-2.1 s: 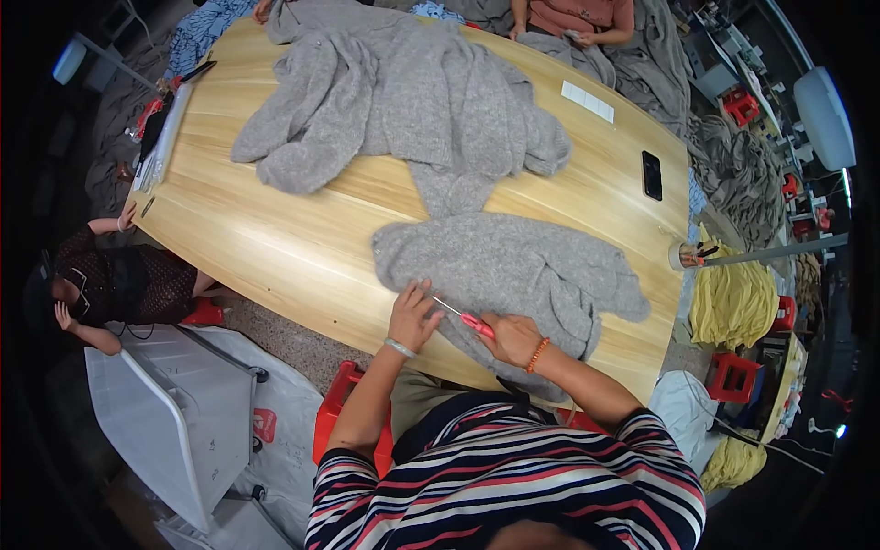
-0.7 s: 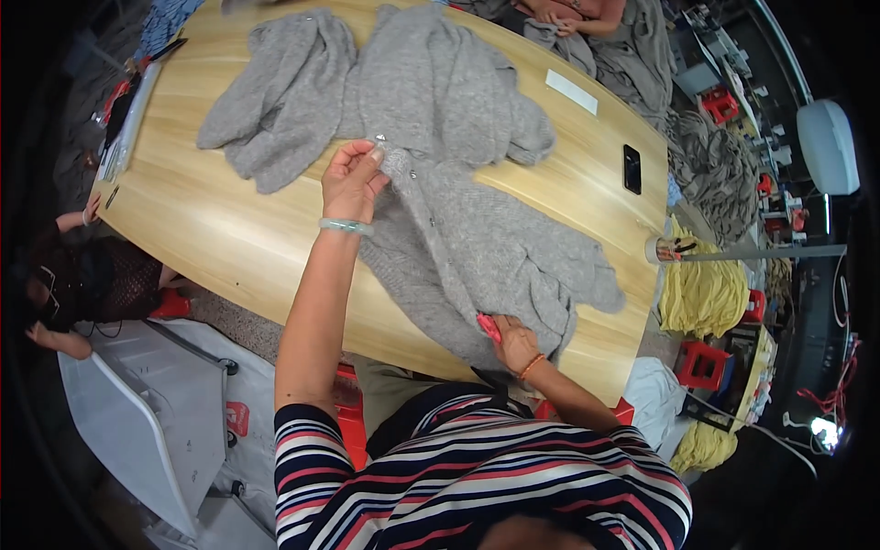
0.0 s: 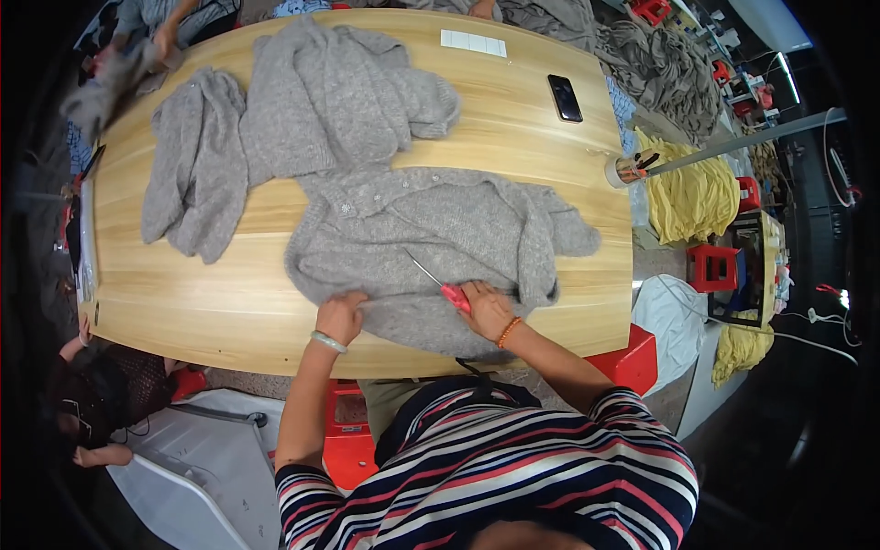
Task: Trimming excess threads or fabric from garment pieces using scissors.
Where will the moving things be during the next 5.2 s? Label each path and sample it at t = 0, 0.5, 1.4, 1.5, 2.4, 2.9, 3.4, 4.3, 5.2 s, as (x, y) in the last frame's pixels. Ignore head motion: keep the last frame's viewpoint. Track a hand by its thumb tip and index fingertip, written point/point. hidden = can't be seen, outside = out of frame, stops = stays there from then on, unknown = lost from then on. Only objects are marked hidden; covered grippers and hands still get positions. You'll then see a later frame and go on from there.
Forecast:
gray knit cardigan: (433, 254) (423, 258) (424, 255) (423, 255) (424, 250) (426, 237) (422, 222) (305, 108) (305, 108)
red long-nozzle lighter: (451, 293) (462, 274) (462, 307) (472, 312) (486, 324) (505, 323) (500, 305) (467, 307) (360, 288)
red plastic stool: (349, 437) (349, 437) (349, 437) (349, 437) (349, 437) (349, 437) (349, 437) (349, 437) (314, 470)
left hand: (356, 311)/(362, 300) (329, 272)/(319, 255) (407, 301)/(399, 269) (407, 301)/(398, 269) (392, 310)/(383, 278) (370, 239)/(354, 198) (347, 198)/(348, 161) (336, 380)/(310, 359) (352, 441)/(334, 442)
right hand: (461, 308)/(467, 290) (472, 290)/(474, 275) (467, 321)/(478, 309) (475, 326)/(486, 314) (493, 335)/(500, 321) (508, 337)/(515, 324) (504, 321)/(510, 308) (474, 321)/(474, 307) (365, 306)/(355, 281)

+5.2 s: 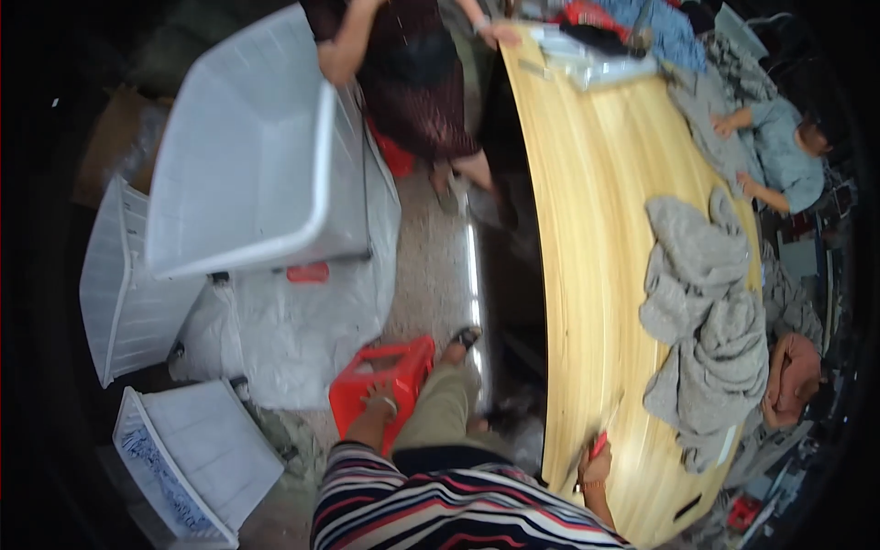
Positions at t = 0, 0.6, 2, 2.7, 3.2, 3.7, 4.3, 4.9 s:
red long-nozzle lighter: (600, 443) (595, 442) (567, 445) (596, 425) (607, 416) (611, 417) (608, 422) (612, 414)
red plastic stool: (374, 385) (388, 378) hidden (470, 386) stops
left hand: (401, 406)/(387, 378) (406, 416)/(414, 402) (458, 313)/(462, 304) (494, 287)/(487, 287) (482, 477)/(498, 480) (453, 424)/(475, 422) (429, 370)/(451, 362) (481, 371)/(508, 371)
right hand: (585, 448)/(603, 436) (580, 447)/(602, 436) (554, 450)/(578, 440) (578, 427)/(604, 426) (587, 415)/(610, 418) stops

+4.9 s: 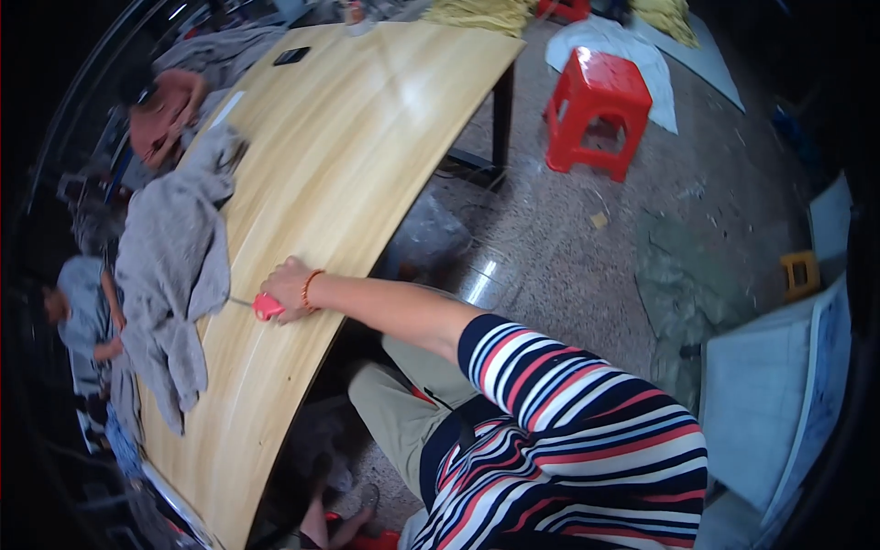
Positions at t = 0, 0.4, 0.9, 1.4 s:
red long-nozzle lighter: (265, 305) (261, 308) (279, 303) (290, 280)
left hand: (368, 458)/(337, 447) (361, 443)/(334, 421) (403, 509)/(378, 512) (467, 508)/(460, 497)
right hand: (284, 323)/(272, 295) (283, 326)/(275, 299) (293, 315)/(289, 312) (308, 299)/(291, 269)

